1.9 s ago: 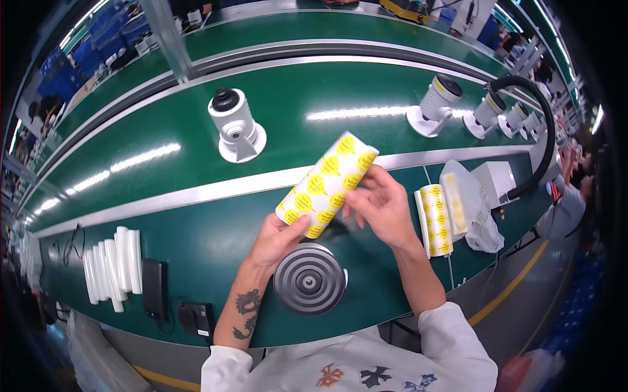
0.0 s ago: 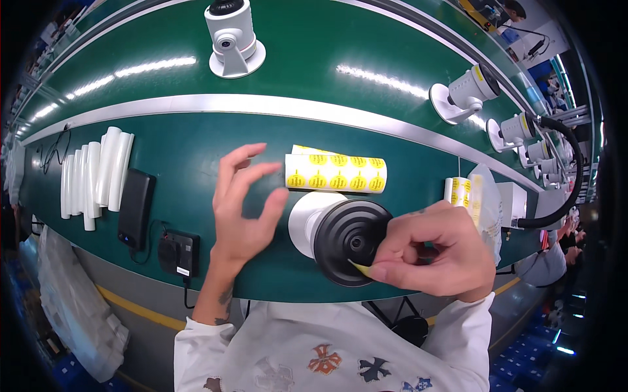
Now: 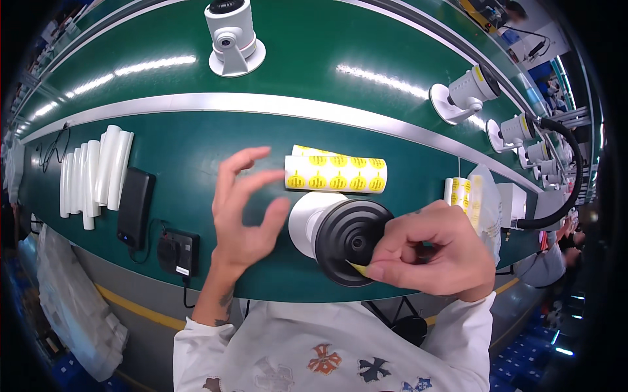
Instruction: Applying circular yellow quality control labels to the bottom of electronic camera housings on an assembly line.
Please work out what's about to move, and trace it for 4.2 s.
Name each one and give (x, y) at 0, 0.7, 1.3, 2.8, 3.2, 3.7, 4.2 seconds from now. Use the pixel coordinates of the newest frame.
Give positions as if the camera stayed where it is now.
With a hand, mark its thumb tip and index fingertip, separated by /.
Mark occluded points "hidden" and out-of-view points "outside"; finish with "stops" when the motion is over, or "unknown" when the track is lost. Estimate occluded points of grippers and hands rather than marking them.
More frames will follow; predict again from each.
white camera housing with black cap: (341, 237) (342, 230) (339, 228) (388, 236) (390, 235) (427, 248) (390, 241)
round yellow label: (359, 269) (354, 233) (352, 232) (398, 243) (400, 240) (494, 236) (371, 226)
left hand: (289, 198)/(279, 172) (326, 253)/(335, 237) (332, 264)/(343, 243) (396, 274)/(401, 236) (389, 291)/(392, 252) (343, 240)/(374, 200) (341, 191)/(364, 198)
right hand: (374, 271)/(385, 270) (367, 231)/(379, 231) (364, 230)/(378, 230) (419, 236)/(402, 179) (392, 258)/(373, 196) (470, 238)/(449, 169) (403, 270)/(397, 214)

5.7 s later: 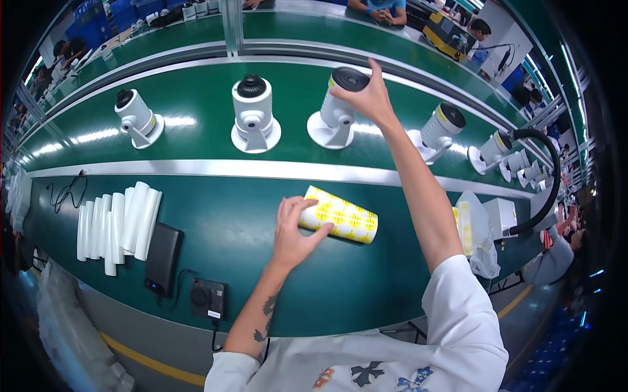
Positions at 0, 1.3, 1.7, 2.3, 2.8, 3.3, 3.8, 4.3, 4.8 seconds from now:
curled sheet of yellow labels: (339, 216) (356, 216) (384, 216) (365, 242) (373, 233) stops
white camera housing with black cap: (337, 108) (369, 295) (369, 295) (369, 295) (369, 295) (369, 295) (393, 309) stops
round yellow label: hidden (360, 229) (382, 231) (417, 276) (419, 311) stops
left hand: (327, 226)/(317, 204) (355, 238)/(354, 227) (377, 239)/(380, 225) (347, 236)/(345, 227) (382, 292)/(373, 273) (387, 314)/(398, 302) (380, 324)/(405, 317) (398, 336)/(409, 319) (406, 350)/(412, 323)
right hand: (332, 93)/(373, 61) (367, 238)/(364, 221) (391, 239)/(395, 229) (432, 284)/(437, 277) (428, 306)/(434, 300) stops

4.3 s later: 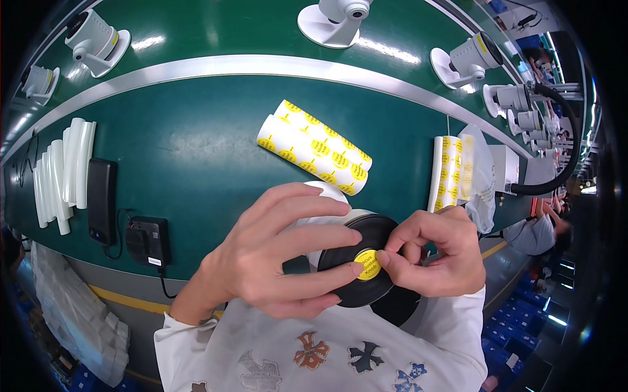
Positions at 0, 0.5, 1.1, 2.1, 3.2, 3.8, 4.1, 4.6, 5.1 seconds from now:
curled sheet of yellow labels: (315, 147) (315, 147) (315, 147) (315, 147) (315, 147) (315, 147) (315, 147) (317, 139) (342, 135)
white camera housing with black cap: (345, 249) (342, 252) (335, 247) (367, 207) (336, 180) (331, 23) (305, 1) stops
white camera housing with black cap: (336, 18) (336, 18) (336, 18) (336, 18) (336, 18) (243, 11) (222, 17) (285, 223) (333, 225)
round yellow label: (367, 265) (364, 266) (351, 260) hidden hidden hidden hidden hidden hidden
left hand: (334, 292)/(353, 272) (343, 311)/(356, 279) (346, 310)/(361, 256) (288, 242)/(298, 153) (267, 158)/(292, 133) (272, 18)/(206, 10) (244, 11)/(201, 7) (288, 249)/(259, 188) (313, 256)/(307, 180)
right hand: (384, 256)/(393, 252) (382, 259)/(393, 255) (374, 229)/(364, 207) (433, 277)/(420, 145) (372, 214)/(364, 157) (328, 21)/outside (343, 12)/outside (314, 164)/(315, 145) (344, 152)/(345, 136)

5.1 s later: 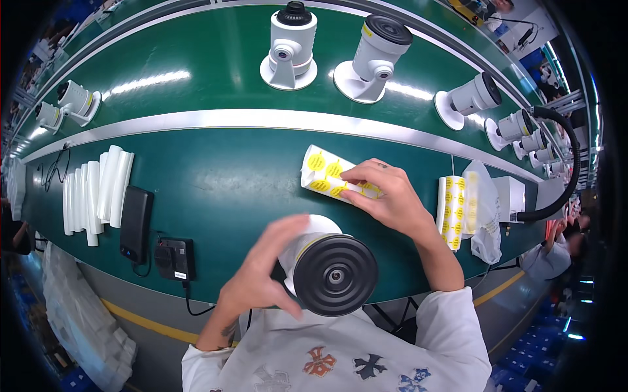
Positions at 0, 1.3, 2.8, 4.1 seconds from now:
curled sheet of yellow labels: (339, 177) (362, 206) stops
white camera housing with black cap: (329, 267) (367, 283) (373, 280) (367, 270)
left hand: (312, 296)/(307, 222) (333, 304)/(350, 286) (362, 320)/(376, 304) (376, 323)/(379, 289)
right hand: (346, 194)/(348, 179) (401, 282)/(412, 281) (411, 280)/(420, 279) (398, 251)/(392, 220)

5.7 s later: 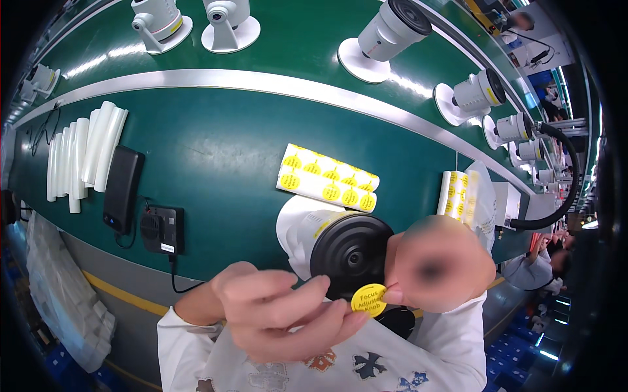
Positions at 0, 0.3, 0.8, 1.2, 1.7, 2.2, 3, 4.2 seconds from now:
white camera housing with black cap: (339, 247) (339, 247) (349, 252) (345, 252) (344, 252) (342, 250) (323, 241) (392, 215)
round yellow label: (369, 300) (368, 271) (371, 266) (367, 265) (365, 263) (370, 260) (330, 252) (480, 204)
left hand: (355, 315)/(364, 317) (337, 314)/(329, 285) (340, 305)/(339, 284) (345, 306)/(343, 282) (347, 304)/(349, 280) (354, 308)/(364, 272) (313, 302)/(297, 240) (307, 242)/(325, 152)
right hand: (386, 302)/(388, 290) (388, 281)/(397, 274) (392, 265)/(399, 265) (387, 265)/(400, 266) (382, 266)/(399, 264) (387, 225)/(402, 236) (340, 264)/(302, 204) (411, 171)/(370, 172)

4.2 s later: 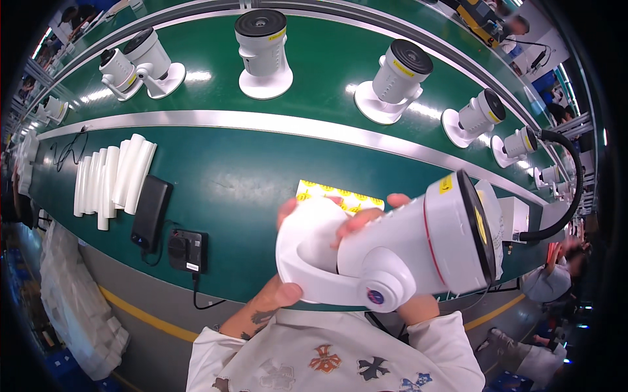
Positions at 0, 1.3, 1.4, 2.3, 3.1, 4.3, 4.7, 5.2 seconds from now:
curled sheet of yellow labels: (341, 197) (341, 197) (341, 197) (341, 197) (341, 197) (268, 193) (287, 194) (310, 241)
white camera housing with black cap: (388, 250) (224, 81) (191, 21) (177, 34) stops
white camera housing with black cap: (155, 64) (155, 64) (155, 64) (99, 63) (127, 103) (110, 108) stops
white camera housing with black cap: (263, 54) (263, 54) (263, 54) (165, 45) (151, 141) (158, 149) stops
white camera housing with black cap: (394, 81) (394, 81) (394, 81) (394, 81) (394, 81) (275, 282) (297, 295) (297, 295)
white camera housing with black cap: (474, 118) (474, 118) (474, 118) (474, 118) (474, 118) (474, 118) (474, 118) (292, 77)
left hand: (294, 284)/(314, 190) (152, 145)/(118, 102) (116, 95)/(93, 91) (112, 62)/(93, 69) (145, 118)/(130, 98) (240, 221)/(237, 197) (254, 219)/(250, 199) (282, 242)/(282, 220)
right hand: (403, 202)/(359, 208) (256, 66)/(278, 20) outside (165, 61)/(175, 19) (170, 179)/(155, 119) (304, 332)/(266, 274) (358, 156)/(406, 81) (302, 90)/(351, 27)

